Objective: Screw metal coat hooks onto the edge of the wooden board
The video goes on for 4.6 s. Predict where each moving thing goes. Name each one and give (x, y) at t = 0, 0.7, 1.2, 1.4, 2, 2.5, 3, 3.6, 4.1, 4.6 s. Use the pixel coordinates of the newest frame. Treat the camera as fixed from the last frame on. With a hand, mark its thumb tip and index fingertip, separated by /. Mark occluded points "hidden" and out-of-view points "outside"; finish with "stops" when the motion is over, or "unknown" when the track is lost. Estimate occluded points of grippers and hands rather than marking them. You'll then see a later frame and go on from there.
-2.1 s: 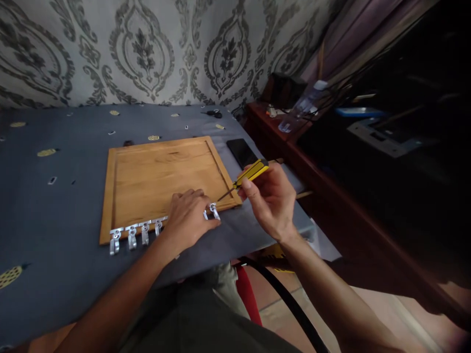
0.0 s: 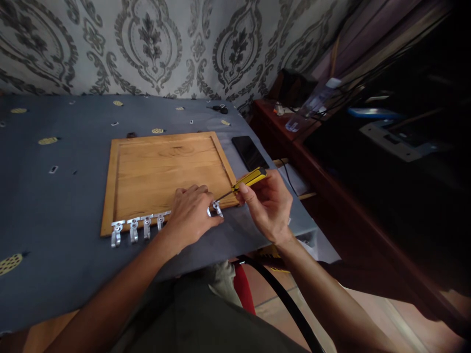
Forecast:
yellow and black screwdriver: (244, 181) (242, 184) (240, 183) (239, 182) (236, 179) (236, 180) (236, 184) (237, 183) (253, 170) (201, 167)
right hand: (238, 185)/(247, 184) (234, 190)/(242, 185) (228, 191)/(238, 184) (229, 189)/(240, 175) (236, 179)/(238, 162) (238, 175)/(238, 162) (233, 179)/(245, 173) (233, 184)/(233, 171) (248, 159)/(260, 163) (202, 163)/(207, 163)

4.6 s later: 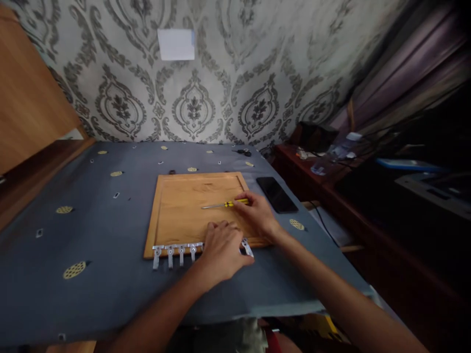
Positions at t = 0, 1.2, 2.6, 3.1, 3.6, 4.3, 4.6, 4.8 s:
right hand: (231, 200)/(235, 201) (127, 210)/(126, 202) (247, 241)/(246, 239) (249, 244)/(247, 242) (250, 245)/(250, 240) (252, 248)/(247, 243) (254, 250)/(250, 245) (254, 249)/(251, 241)

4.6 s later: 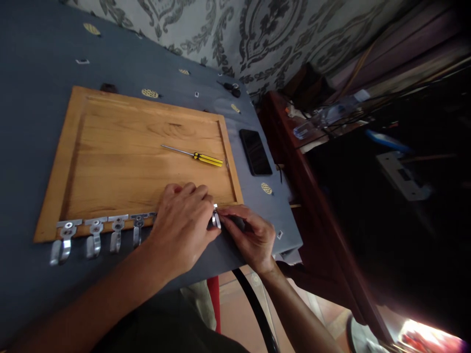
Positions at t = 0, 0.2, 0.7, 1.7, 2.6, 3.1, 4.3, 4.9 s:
right hand: (222, 217)/(219, 213) (222, 216)/(222, 209) (219, 211)/(219, 190) (228, 218)/(215, 210) (230, 215)/(211, 213) (223, 217)/(217, 210) (217, 216)/(214, 215) (217, 214)/(213, 216)

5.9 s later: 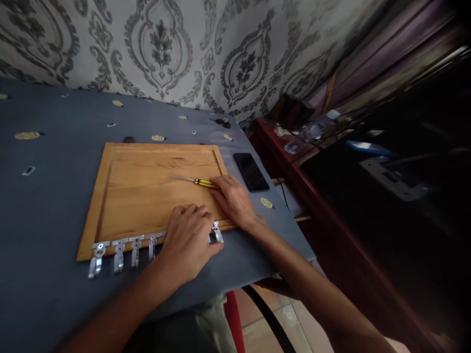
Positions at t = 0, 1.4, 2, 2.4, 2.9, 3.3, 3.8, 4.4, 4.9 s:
yellow and black screwdriver: (200, 182) (244, 221) (238, 213) (241, 217) (240, 217) (241, 220) stops
right hand: (212, 189)/(207, 183) (260, 216)/(256, 209) (236, 213)/(242, 196) (236, 214)/(246, 205) (236, 211)/(239, 207) (241, 211)/(240, 215) (238, 212)/(238, 203) (237, 215)/(235, 204) (242, 213)/(238, 198)

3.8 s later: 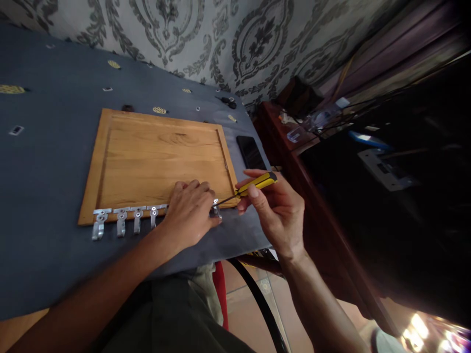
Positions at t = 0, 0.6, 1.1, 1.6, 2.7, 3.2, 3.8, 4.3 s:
yellow and black screwdriver: (249, 187) (248, 188) (249, 188) (248, 188) (250, 194) (250, 194) (254, 193) (263, 194)
right hand: (245, 185)/(245, 178) (245, 187)/(241, 178) (250, 185)/(245, 173) (248, 187)/(246, 176) (251, 188)/(258, 185) (254, 188)/(261, 184) (253, 191)/(256, 181) (264, 189)/(266, 181)

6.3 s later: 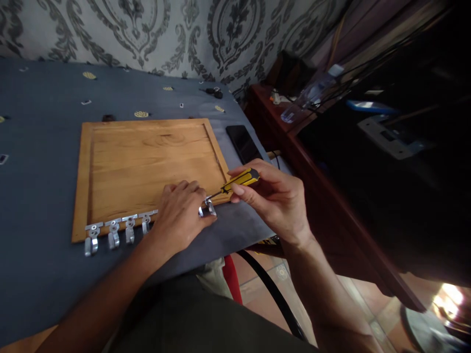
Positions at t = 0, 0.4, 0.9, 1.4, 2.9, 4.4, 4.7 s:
yellow and black screwdriver: (234, 183) (234, 184) (252, 184) (246, 189) (236, 189) stops
right hand: (225, 187)/(227, 179) (220, 187)/(232, 187) (245, 181)/(247, 178) (242, 185)/(242, 187) (231, 192)/(231, 177) (220, 198)/(226, 192) (223, 197)/(227, 188)

